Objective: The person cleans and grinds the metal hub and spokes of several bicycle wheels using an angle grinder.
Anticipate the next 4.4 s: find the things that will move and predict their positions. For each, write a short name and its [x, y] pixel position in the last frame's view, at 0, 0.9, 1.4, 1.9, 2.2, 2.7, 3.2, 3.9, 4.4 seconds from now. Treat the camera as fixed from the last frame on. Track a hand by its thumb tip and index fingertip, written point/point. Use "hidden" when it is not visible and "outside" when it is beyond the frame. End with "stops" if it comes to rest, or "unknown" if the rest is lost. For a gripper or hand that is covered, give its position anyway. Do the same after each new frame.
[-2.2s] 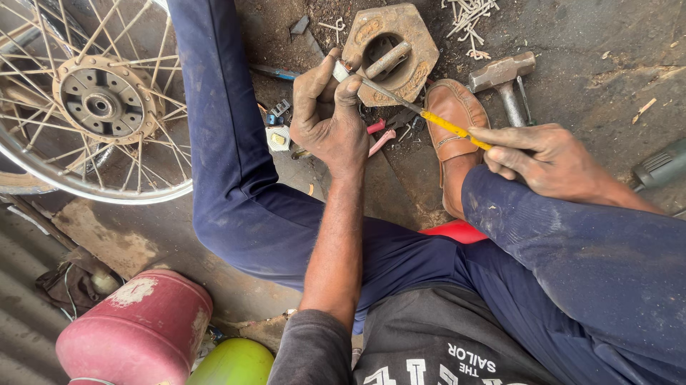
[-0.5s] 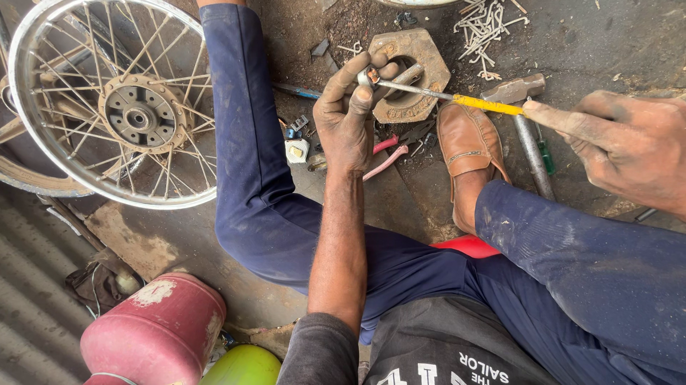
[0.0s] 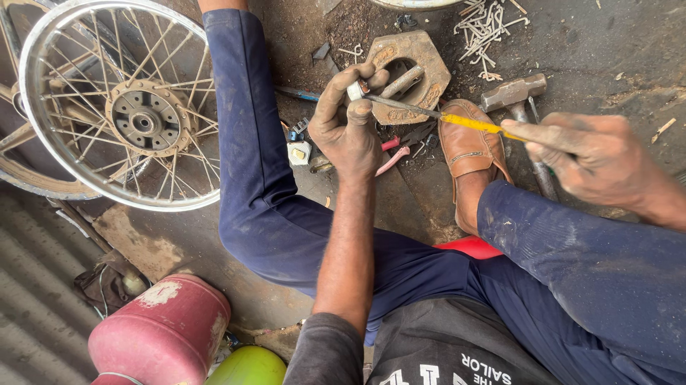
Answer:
yellow-shaft screwdriver with green handle: [477, 125] [460, 117] [514, 97] [527, 89] stops
small round metal part: [356, 91] [377, 75] [365, 87] [435, 127] [457, 145] hidden hidden hidden hidden
small copper piece: [364, 86] [375, 56] [372, 71] [445, 117] [443, 117] [439, 117] [463, 143] [468, 143] [474, 143]
left hand: [366, 109]/[353, 74] [370, 82]/[361, 63] [370, 110]/[362, 56] [438, 151]/[450, 101] [440, 173]/[461, 112] [436, 124]/[441, 104] [458, 151]/[455, 137] [460, 146]/[466, 148] [462, 148]/[469, 152]
right hand: [533, 149]/[510, 126] [496, 144]/[483, 118] [536, 120]/[537, 109] [478, 136]/[480, 118] [453, 162]/[454, 136] [458, 171]/[454, 147] [469, 154]/[470, 134] [475, 153]/[473, 133] [478, 152]/[480, 137]

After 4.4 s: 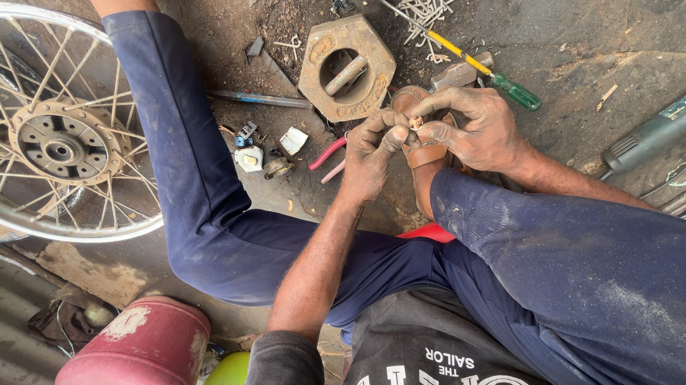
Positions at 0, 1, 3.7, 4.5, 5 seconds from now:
small copper piece: [416, 122] outside hidden hidden hidden
left hand: [404, 129]/[413, 131] [347, 79]/[346, 71] unknown
right hand: [421, 131]/[420, 115] outside unknown

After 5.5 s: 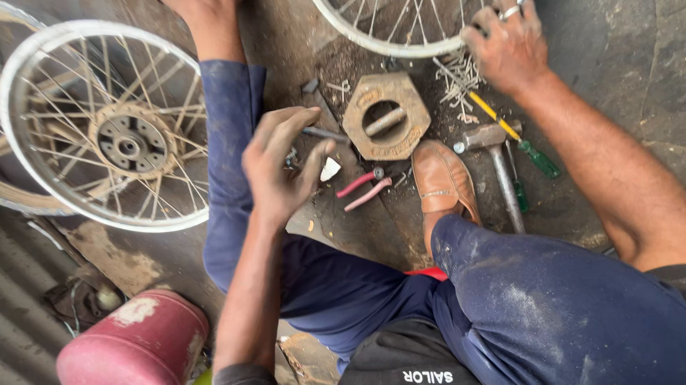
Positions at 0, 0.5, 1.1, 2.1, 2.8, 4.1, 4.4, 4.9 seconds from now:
yellow-shaft screwdriver with green handle: [497, 118] [497, 118] [497, 118] [497, 118] [489, 148] [567, 159] [478, 57] [283, 105]
metal-handled hammer: [498, 160] [498, 160] [498, 160] [498, 160] [486, 167] [540, 170] [449, 85] [266, 120]
small green-handled screwdriver: [519, 192] [519, 192] [519, 192] [519, 192] [519, 192] hidden [521, 126] [285, 166]
spoked wheel with white hub: [413, 16] [428, 1] outside [439, 6] stops
left hand: [334, 141]/[316, 111] [327, 239]/[293, 203] [319, 278]/[278, 245] [375, 157]/[367, 149] [390, 168]/[380, 158] [409, 191]/[398, 185] [426, 218]/[408, 207] [435, 263]/[431, 247]

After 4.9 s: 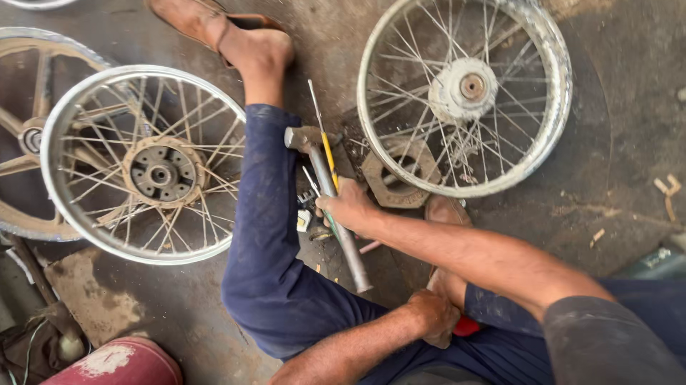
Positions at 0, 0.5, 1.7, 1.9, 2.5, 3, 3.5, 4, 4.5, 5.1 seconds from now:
yellow-shaft screwdriver with green handle: [329, 158] [315, 167] [343, 256] stops
metal-handled hammer: [319, 169] [322, 182] [327, 213] stops
small green-handled screwdriver: [327, 214] hidden [330, 268] stops
spoked wheel with white hub: [464, 91] [464, 91] [464, 91] [464, 91] [473, 120] [481, 127] [474, 132] [469, 127] [466, 122] [463, 114]
left hand: [443, 339]/[440, 322] [438, 330]/[439, 317] [416, 227]/[392, 215] [419, 207]/[377, 187] [427, 197]/[389, 164] [420, 193]/[390, 162] [420, 201]/[386, 170] [414, 196]/[379, 170] [410, 194]/[377, 167] [408, 186]/[370, 159]
right hand: [323, 203]/[326, 197] [319, 217]/[329, 204] [580, 150]/[583, 109] unknown

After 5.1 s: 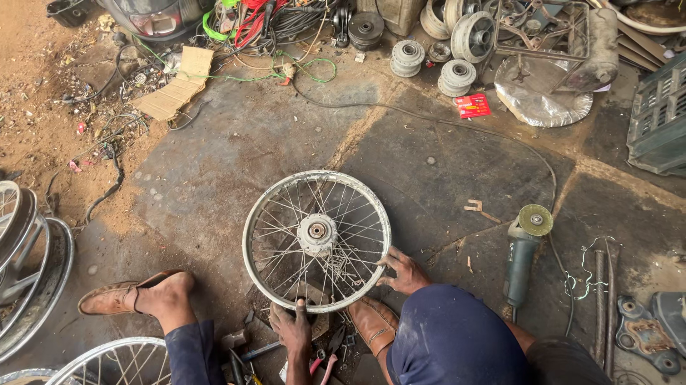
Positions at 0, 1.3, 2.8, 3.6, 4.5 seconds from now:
left hand: [304, 301]/[272, 301] [305, 303]/[277, 302] [304, 300]/[274, 299] [301, 297]/[272, 294] [336, 314]/[313, 299]
right hand: [378, 284]/[380, 264] [380, 286]/[381, 265] [383, 278]/[381, 263] [431, 275]/[435, 253] [512, 270]/[525, 272]

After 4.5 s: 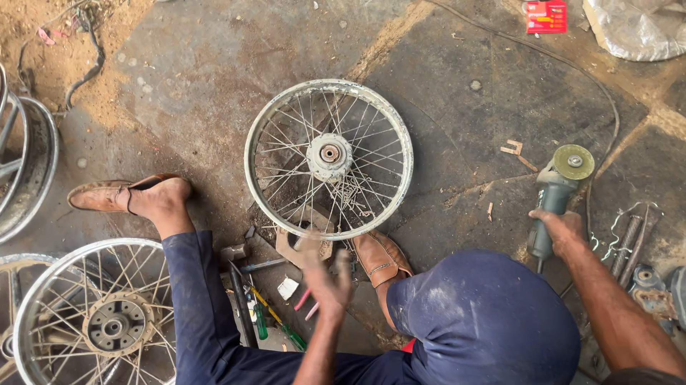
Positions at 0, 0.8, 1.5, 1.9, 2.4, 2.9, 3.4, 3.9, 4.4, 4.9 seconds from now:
spoked wheel with white hub: [329, 156] [329, 156] [329, 156] [329, 156] [334, 157] [340, 160] stops
angle grinder: [556, 197] [429, 186] [437, 189] [426, 189] [413, 132] [404, 131] [398, 128] stops
left hand: [342, 250]/[318, 234] [457, 256]/[436, 218] [450, 257]/[438, 234] [454, 256]/[441, 234] [284, 205]/[249, 207] [290, 223]/[261, 209] [293, 222]/[265, 206] stops
right hand: [529, 211]/[541, 213] [442, 198]/[423, 188] [463, 177]/[430, 197] [425, 205]/[423, 207] [415, 153]/[428, 129] [407, 147]/[429, 115] [397, 138]/[418, 117] [397, 139]/[420, 114] stops

